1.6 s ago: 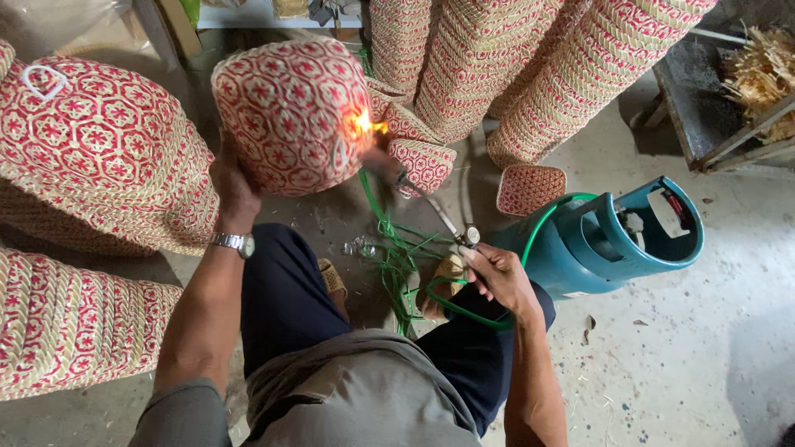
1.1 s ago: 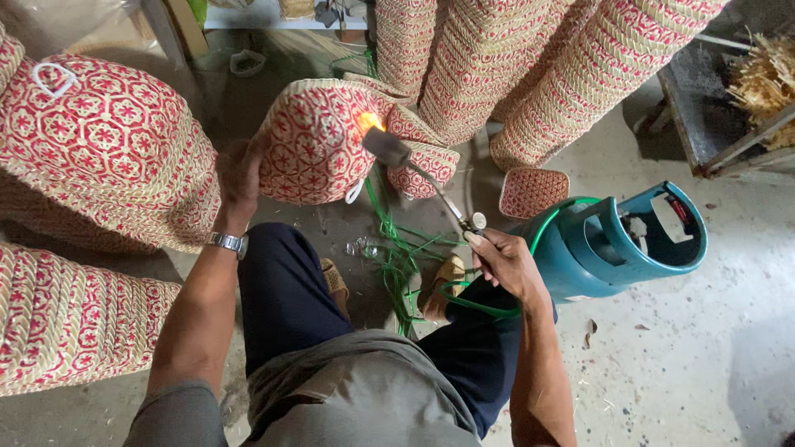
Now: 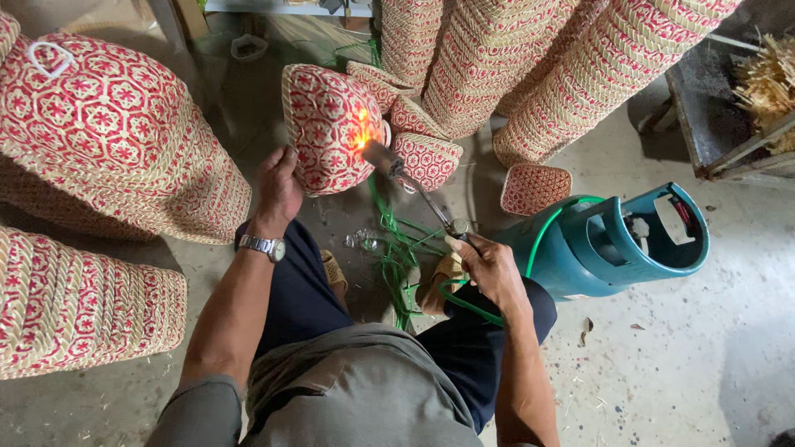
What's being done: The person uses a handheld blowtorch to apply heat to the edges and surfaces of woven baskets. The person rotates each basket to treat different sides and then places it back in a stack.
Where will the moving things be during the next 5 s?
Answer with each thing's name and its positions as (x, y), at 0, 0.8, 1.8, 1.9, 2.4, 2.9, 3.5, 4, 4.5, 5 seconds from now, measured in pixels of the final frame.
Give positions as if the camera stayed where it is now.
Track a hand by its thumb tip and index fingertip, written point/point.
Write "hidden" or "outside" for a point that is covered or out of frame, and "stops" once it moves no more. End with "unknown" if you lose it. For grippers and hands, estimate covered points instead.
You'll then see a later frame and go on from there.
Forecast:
handheld gas blowtorch: (430, 202) (415, 203) (418, 200) (411, 211) (447, 205) (463, 200) (465, 191) (446, 198) (446, 208) (428, 182)
red-patterned woven basket with white loop: (332, 129) (316, 128) (306, 125) (303, 119) (300, 100) (313, 105) (316, 132) (316, 138) (309, 111) (330, 126)
left hand: (291, 149)/(304, 145) (295, 153)/(302, 143) (261, 153)/(273, 138) (257, 152)/(267, 134) (239, 126)/(255, 110) (237, 114)/(252, 107) (258, 111)/(269, 107) (278, 116)/(284, 114) (249, 115)/(259, 107) (295, 137)/(304, 133)
right hand: (456, 242)/(465, 257) (436, 251)/(447, 264) (443, 241)/(454, 265) (439, 251)/(449, 273) (477, 249)/(475, 270) (495, 241)/(492, 268) (502, 231)/(500, 253) (486, 236)/(488, 260) (472, 243)/(471, 263) (454, 223)/(460, 250)

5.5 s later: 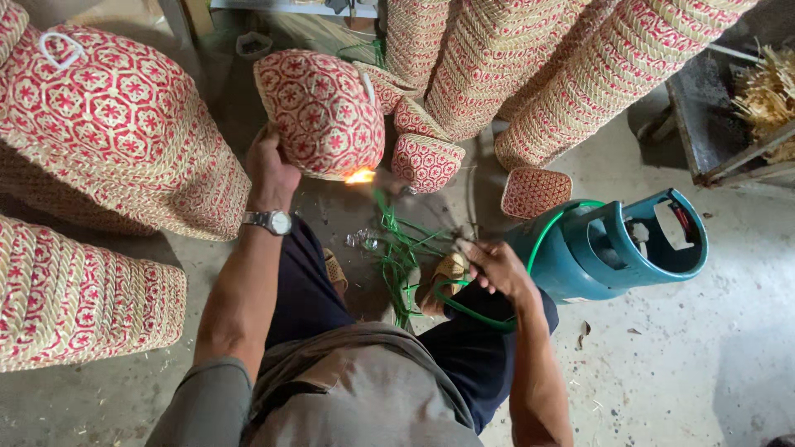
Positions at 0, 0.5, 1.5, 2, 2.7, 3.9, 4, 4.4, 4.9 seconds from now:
handheld gas blowtorch: (440, 223) (458, 174) (442, 211) (464, 189) (430, 202) (498, 168) (497, 177) (477, 200) (464, 206)
red-patterned woven basket with white loop: (320, 115) (352, 151) (308, 105) (332, 139) (280, 98) (393, 184) (396, 193) (401, 276) (400, 287)
left hand: (272, 120)/(287, 109) (331, 146)/(337, 150) (272, 131)/(282, 118) (297, 151)/(300, 157) (309, 167)/(310, 159) (409, 257)/(413, 242) (412, 265)/(415, 250) (379, 245)/(357, 212) (355, 266)/(352, 242)
right hand: (463, 243)/(470, 266) (488, 210)/(491, 237) (469, 239)/(472, 261) (483, 234)/(478, 254) (461, 247)/(461, 270) (456, 215)/(461, 236) (457, 224)/(460, 245) (461, 254)/(468, 263) (451, 254)/(462, 262)

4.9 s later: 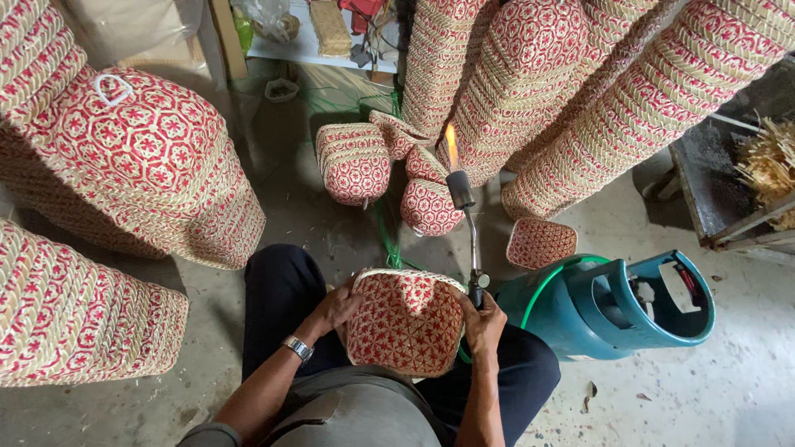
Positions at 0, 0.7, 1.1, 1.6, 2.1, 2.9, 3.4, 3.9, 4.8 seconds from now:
handheld gas blowtorch: (473, 245) (527, 252) (515, 242) (414, 247) (419, 251) (417, 237) (429, 260) (444, 236) (463, 245)
red-patterned woven basket with white loop: (405, 322) (385, 264) (379, 244) (397, 205) (380, 182) (374, 180) (350, 163) (371, 185) (362, 194)
left hand: (362, 297)/(361, 272) (341, 279)/(346, 281) (344, 273)/(354, 269) (358, 246)/(366, 241) (344, 230)/(347, 219) (343, 233)/(344, 221) (323, 217)/(318, 204) (335, 228)/(339, 219) (313, 188)/(318, 192)
right hand: (458, 292)/(469, 301) (492, 292)/(487, 307) (493, 286)/(486, 303) (431, 292)/(436, 294) (431, 289)/(443, 290) (429, 277)/(437, 278) (444, 303)/(451, 307) (451, 278)/(458, 280) (477, 289)/(473, 314)

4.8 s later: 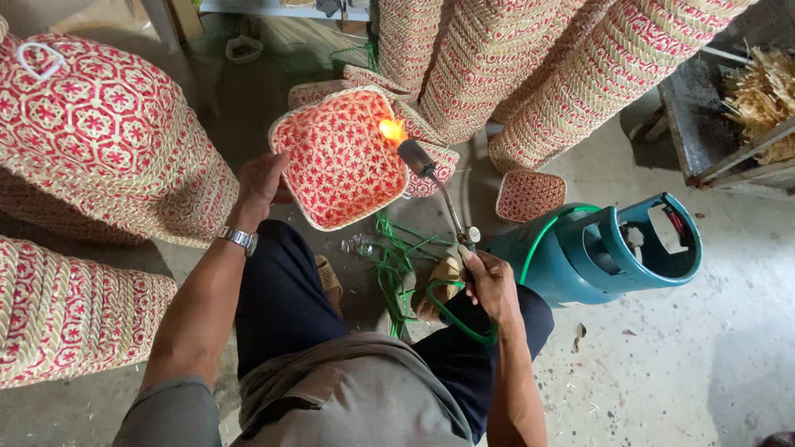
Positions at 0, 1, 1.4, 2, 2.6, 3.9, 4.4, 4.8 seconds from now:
handheld gas blowtorch: (450, 205) (456, 202) (485, 180) (496, 170) (461, 181) (410, 237) (390, 189) (489, 202)
red-patterned woven basket with white loop: (339, 158) (357, 180) (389, 179) (409, 211) (388, 224) (318, 138) (367, 171) (319, 117)
left hand: (285, 155)/(291, 159) (313, 172)/(314, 176) (352, 216)/(351, 199) (337, 215)/(306, 189) (335, 206)/(327, 215) (301, 194)/(286, 180) (328, 205)/(325, 197) (290, 174)/(285, 163)
right hand: (466, 250)/(463, 275) (469, 244)/(471, 266) (453, 229)/(454, 243) (472, 224)/(485, 234) (470, 237)/(476, 230) (431, 273)/(442, 275) (413, 232)/(417, 219) (484, 246)/(478, 269)

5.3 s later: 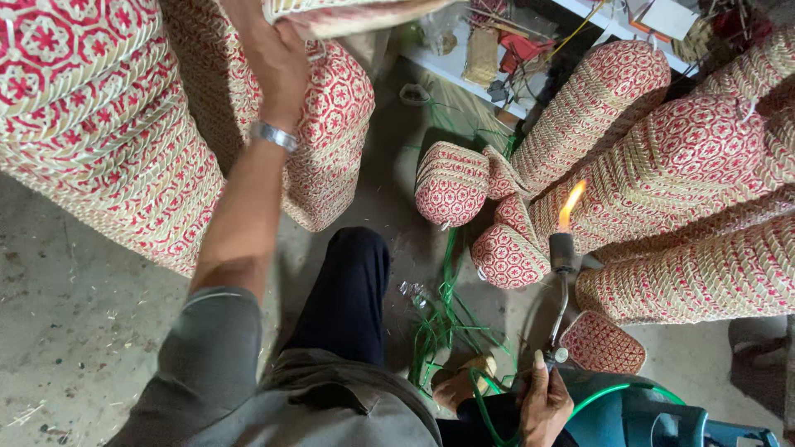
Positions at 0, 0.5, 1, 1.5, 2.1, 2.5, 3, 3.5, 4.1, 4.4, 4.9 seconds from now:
handheld gas blowtorch: (560, 310) (550, 307) (546, 307) (535, 308) (528, 306) (531, 301) (564, 309) (622, 312) (661, 316) (647, 311) (632, 307)
red-patterned woven basket with white loop: (348, 12) (312, 73) (310, 80) (314, 71) (315, 72) (319, 81) (301, 71) stops
left hand: (281, 26)/outside (277, 126)/(289, 77) (342, 85)/(328, 38) (310, 22)/(304, 16) (308, 36)/(305, 19) (330, 75)/(294, 7) (341, 97)/(311, 54) (413, 271)/(418, 238) (493, 260)/(506, 237) (513, 251)/(528, 230) (488, 265)/(484, 265)
right hand: (540, 357)/(525, 377) (531, 357)/(518, 373) (529, 356)/(516, 374) (521, 356)/(509, 372) (516, 357)/(506, 369) (518, 353)/(508, 366) (542, 357)/(527, 368) (585, 347)/(572, 355) (615, 334)/(604, 343) (608, 332)/(597, 341) (600, 332)/(591, 336)

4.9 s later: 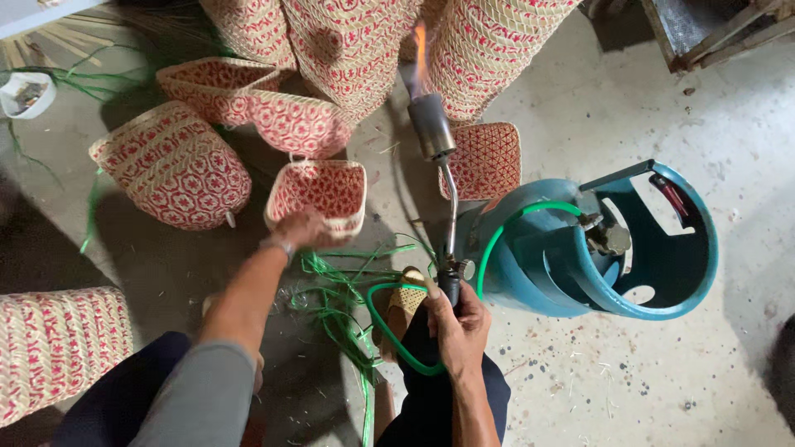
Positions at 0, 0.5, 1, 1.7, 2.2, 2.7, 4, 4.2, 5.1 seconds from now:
handheld gas blowtorch: (451, 209) (400, 252) (290, 350) outside outside outside outside outside outside
red-patterned woven basket with white loop: (316, 199) (340, 305) outside outside stops
red-patterned woven basket with white loop: (316, 192) (294, 310) outside outside outside outside outside outside outside
left hand: (322, 225)/(319, 226) (310, 305)/(313, 308) outside outside outside outside outside outside outside
right hand: (433, 289)/(432, 293) (387, 335)/(409, 321) outside/(340, 394) outside outside outside outside outside outside

